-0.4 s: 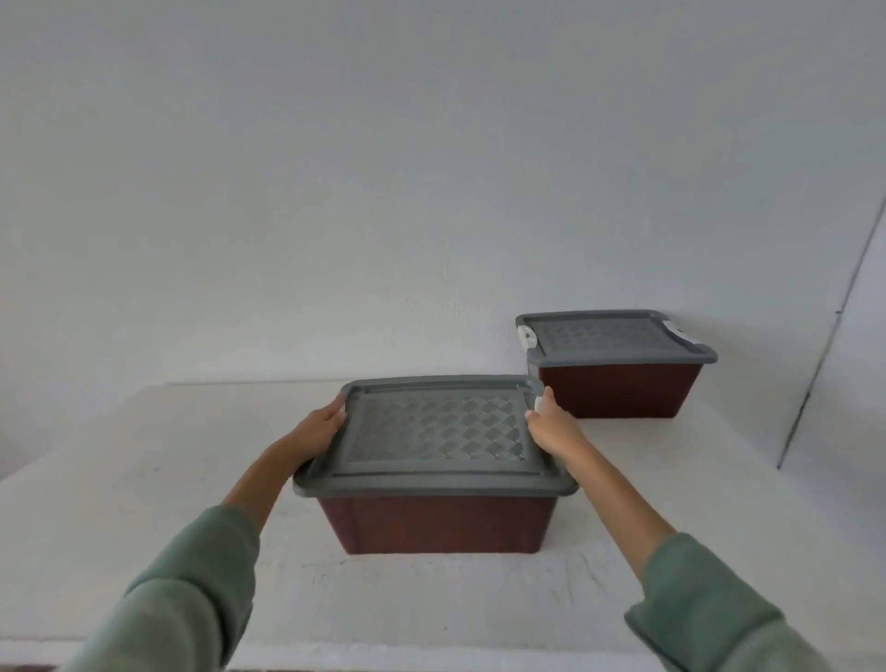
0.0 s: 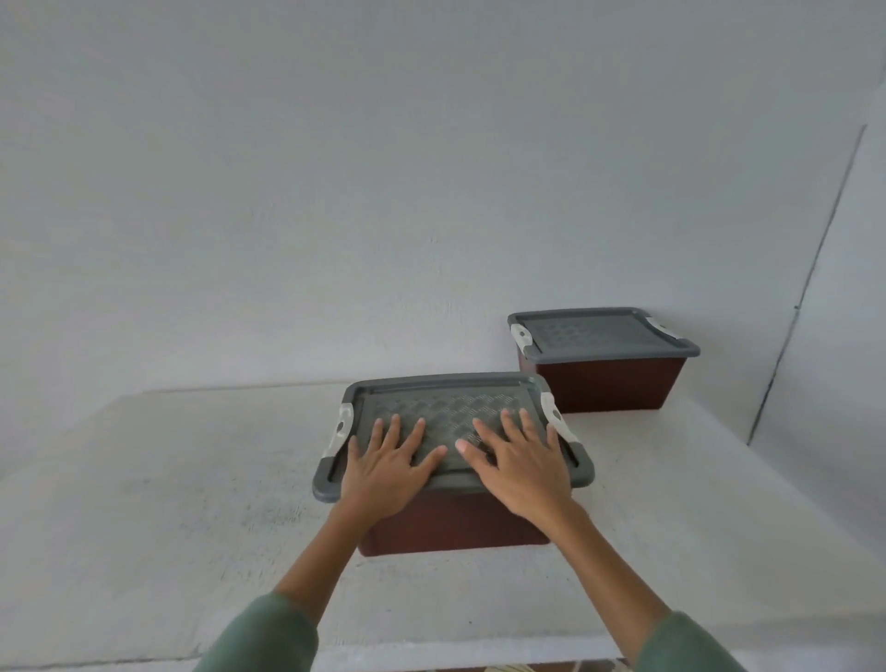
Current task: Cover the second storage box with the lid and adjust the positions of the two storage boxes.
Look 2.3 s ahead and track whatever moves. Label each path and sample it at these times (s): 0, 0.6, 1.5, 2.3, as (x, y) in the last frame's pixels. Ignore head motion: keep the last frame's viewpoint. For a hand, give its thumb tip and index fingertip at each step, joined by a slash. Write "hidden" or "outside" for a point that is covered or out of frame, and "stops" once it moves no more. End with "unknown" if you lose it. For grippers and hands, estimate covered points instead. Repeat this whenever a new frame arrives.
brown storage box with gray lid: (451, 460) (451, 434) (439, 370) (434, 360)
left hand: (437, 451)/(421, 413) (436, 418)/(418, 392) (420, 358)/(412, 340) (418, 347)/(412, 331)
right hand: (461, 434)/(475, 406) (461, 415)/(471, 378) (446, 352)/(456, 343) (446, 345)/(453, 336)

